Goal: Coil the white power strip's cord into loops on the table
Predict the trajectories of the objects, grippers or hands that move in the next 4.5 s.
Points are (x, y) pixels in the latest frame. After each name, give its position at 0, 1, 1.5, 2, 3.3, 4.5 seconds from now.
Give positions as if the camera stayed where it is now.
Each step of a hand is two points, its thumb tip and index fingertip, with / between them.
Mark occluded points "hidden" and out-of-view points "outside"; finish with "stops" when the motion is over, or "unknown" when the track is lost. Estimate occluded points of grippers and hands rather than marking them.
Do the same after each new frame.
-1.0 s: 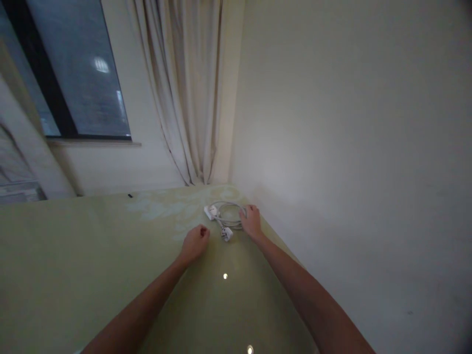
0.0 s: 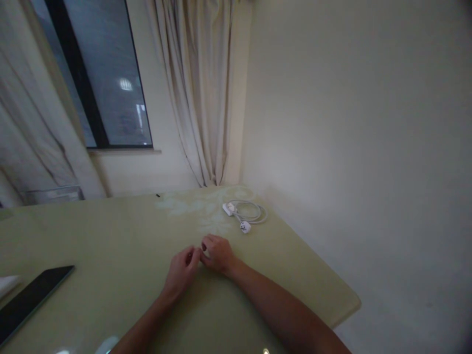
white power strip with cord: (243, 213) (244, 210) (216, 197) (211, 200) (216, 216) (203, 201)
left hand: (201, 249)/(195, 263) (196, 252)/(183, 270) (201, 214)/(199, 224) (203, 200)/(210, 224) (129, 196)/(135, 196) unknown
right hand: (198, 251)/(203, 249) (233, 217)/(235, 216) (220, 191)/(218, 198) (209, 193)/(210, 201) (286, 172)/(284, 168) (213, 185)/(207, 188)

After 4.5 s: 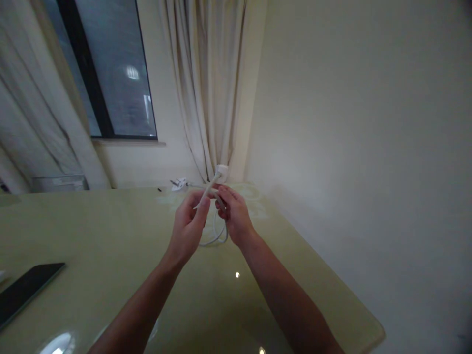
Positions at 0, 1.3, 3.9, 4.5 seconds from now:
white power strip with cord: (206, 206) (185, 211) (203, 252) (204, 251)
right hand: (218, 185)/(211, 187) (201, 215)/(197, 201) (202, 162)/(201, 173) (204, 171)/(204, 180)

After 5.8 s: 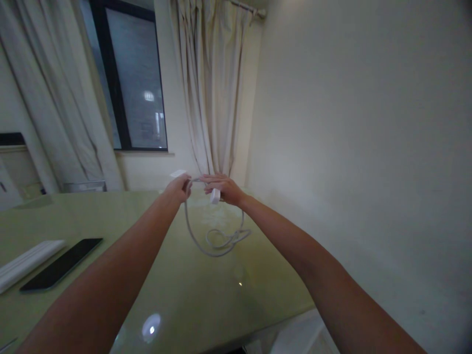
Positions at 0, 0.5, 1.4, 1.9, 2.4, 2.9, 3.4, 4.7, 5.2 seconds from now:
white power strip with cord: (212, 218) (210, 197) (215, 214) (216, 222) (213, 221) stops
left hand: (189, 170)/(190, 173) (147, 171)/(149, 172) (202, 198)/(202, 207) (206, 218)/(203, 224) (207, 187)/(201, 179) (202, 185)/(199, 179) (197, 183)/(197, 183) (196, 187)/(195, 178) (195, 186)/(194, 178)
right hand: (206, 194)/(205, 195) (242, 198)/(238, 196) (227, 172)/(225, 179) (220, 177)/(214, 180) (208, 189)/(204, 192) (204, 187)/(203, 196) stops

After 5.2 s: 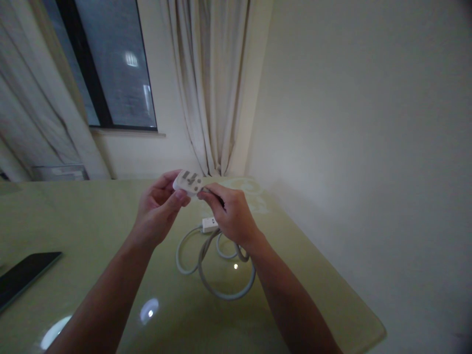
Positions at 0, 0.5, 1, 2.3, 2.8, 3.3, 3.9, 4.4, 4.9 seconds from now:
white power strip with cord: (212, 241) (212, 241) (211, 242) (211, 242) (206, 245) (206, 246) (221, 236) (227, 231) (229, 222)
left hand: (186, 190)/(185, 175) (197, 190)/(196, 168) (196, 193)/(192, 176) (193, 198)/(188, 183) (190, 205)/(188, 182) (191, 204)/(189, 182) (204, 200)/(204, 199) (195, 233)/(195, 232) (195, 213)/(200, 214)
right hand: (198, 192)/(197, 201) (198, 193)/(198, 201) (194, 197)/(193, 202) (191, 199)/(191, 205) (191, 203)/(191, 208) (190, 203)/(192, 210) (228, 171)/(224, 183) (243, 165)/(235, 174) (259, 160)/(250, 169)

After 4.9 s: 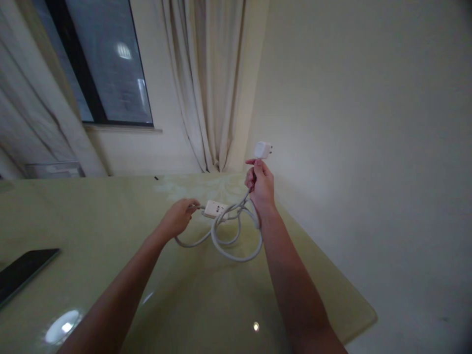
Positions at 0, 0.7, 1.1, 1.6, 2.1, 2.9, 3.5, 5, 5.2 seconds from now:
white power strip with cord: (226, 216) (229, 223) (233, 226) (238, 235) (236, 238) (209, 198) (203, 193) (172, 191) (194, 195)
left hand: (193, 208)/(198, 209) (213, 217)/(210, 222) (222, 207)/(215, 220) (226, 236)/(233, 206) (217, 232)/(234, 226) (190, 194)/(194, 188) (177, 184)/(180, 175) (91, 151)/(99, 160) (59, 149)/(96, 166)
right hand: (256, 155)/(247, 164) (267, 151)/(252, 159) (271, 151)/(256, 158) (271, 152)/(257, 159) (267, 154)/(252, 161) (225, 165)/(227, 170) (209, 177)/(224, 168) (227, 174)/(234, 180) (241, 173)/(247, 183)

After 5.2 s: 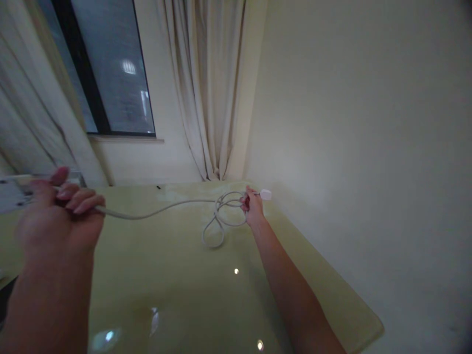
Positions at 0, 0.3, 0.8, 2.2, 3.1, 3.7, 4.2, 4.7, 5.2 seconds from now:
white power strip with cord: (198, 205) (214, 205) (219, 210) (220, 206) (231, 205) (234, 225) (237, 221) (215, 199) (202, 214)
left hand: (74, 164)/(106, 179) (174, 186)/(181, 197) (201, 207)/(193, 228) (198, 219)/(193, 223) (214, 232)/(213, 234) (226, 224)/(224, 219) (222, 251)/(228, 257) unknown
right hand: (243, 182)/(249, 191) (248, 181)/(250, 192) (233, 183)/(238, 187) (248, 174)/(256, 179) (262, 171)/(272, 176) (263, 175)/(272, 179) (261, 179)/(269, 189) (264, 180)/(268, 191) (249, 174)/(244, 182)

